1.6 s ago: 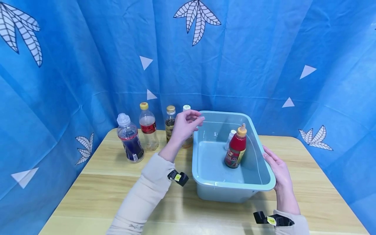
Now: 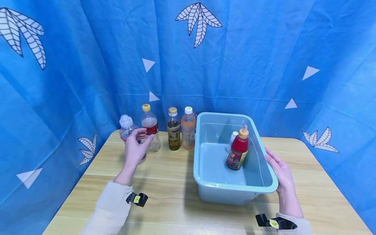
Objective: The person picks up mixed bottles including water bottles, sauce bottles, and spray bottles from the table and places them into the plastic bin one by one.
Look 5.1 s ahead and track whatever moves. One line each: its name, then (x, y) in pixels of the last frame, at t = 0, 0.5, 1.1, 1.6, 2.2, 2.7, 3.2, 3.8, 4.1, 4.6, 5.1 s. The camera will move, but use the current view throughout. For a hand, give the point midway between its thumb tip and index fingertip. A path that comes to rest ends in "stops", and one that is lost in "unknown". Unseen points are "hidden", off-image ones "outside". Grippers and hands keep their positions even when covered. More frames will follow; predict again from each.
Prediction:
clear sports drink bottle with blue label: (128, 133) (128, 133) (128, 133) (128, 133) (135, 139) (137, 138) (139, 138) (146, 135) (152, 130) (162, 124) (171, 120)
left hand: (147, 133) (132, 136) (121, 129) (121, 124) (122, 119) (124, 119) (125, 119) (131, 116) (136, 114) (145, 108) (155, 100)

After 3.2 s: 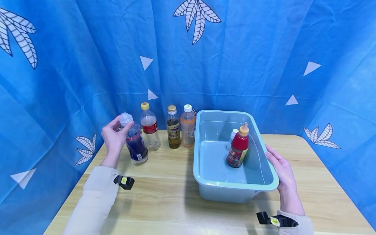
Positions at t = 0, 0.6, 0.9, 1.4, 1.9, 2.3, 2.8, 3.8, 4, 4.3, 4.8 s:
clear sports drink bottle with blue label: (135, 140) (140, 138) (145, 134) (153, 129) (162, 126) (169, 119) (187, 120) (215, 139) (220, 143) (226, 150) (233, 158)
left hand: (123, 118) (129, 115) (134, 113) (142, 107) (152, 99) (162, 94) (179, 93) (209, 113) (214, 118) (222, 126) (234, 134)

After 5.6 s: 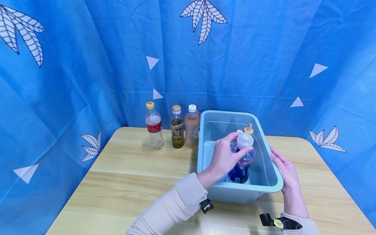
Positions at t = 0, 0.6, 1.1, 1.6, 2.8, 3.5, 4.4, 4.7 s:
clear sports drink bottle with blue label: (241, 161) (250, 164) (252, 164) (252, 164) (252, 163) (248, 163) stops
left hand: (246, 140) (256, 145) (257, 144) (254, 146) (253, 143) (244, 142) (223, 138) (211, 134)

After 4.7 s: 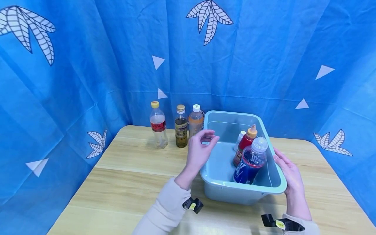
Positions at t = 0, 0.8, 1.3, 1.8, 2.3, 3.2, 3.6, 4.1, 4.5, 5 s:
clear cola bottle with red label and yellow cap: (158, 125) (158, 125) (158, 125) (158, 125) (158, 125) (161, 124) (161, 125) (160, 126) (163, 128) (168, 127)
left hand: (215, 134) (181, 129) (167, 124) (156, 114) (152, 107) (153, 102) (153, 103) (154, 104) (157, 103) (162, 100)

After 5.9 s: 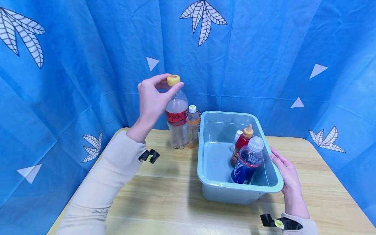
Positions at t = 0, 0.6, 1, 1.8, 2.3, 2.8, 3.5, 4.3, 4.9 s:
clear cola bottle with red label and yellow cap: (177, 114) (197, 104) (208, 102) (217, 109) (217, 117) (218, 122) (217, 127) (219, 129) (219, 130)
left hand: (176, 79) (196, 65) (205, 64) (215, 79) (215, 90) (217, 97) (217, 105) (222, 106) (223, 107)

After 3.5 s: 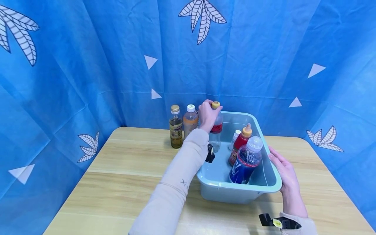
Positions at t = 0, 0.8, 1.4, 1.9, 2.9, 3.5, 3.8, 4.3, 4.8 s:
left hand: (216, 104) (221, 106) (222, 107) (222, 105) (215, 99) (198, 100) (187, 101) (176, 105) (172, 106)

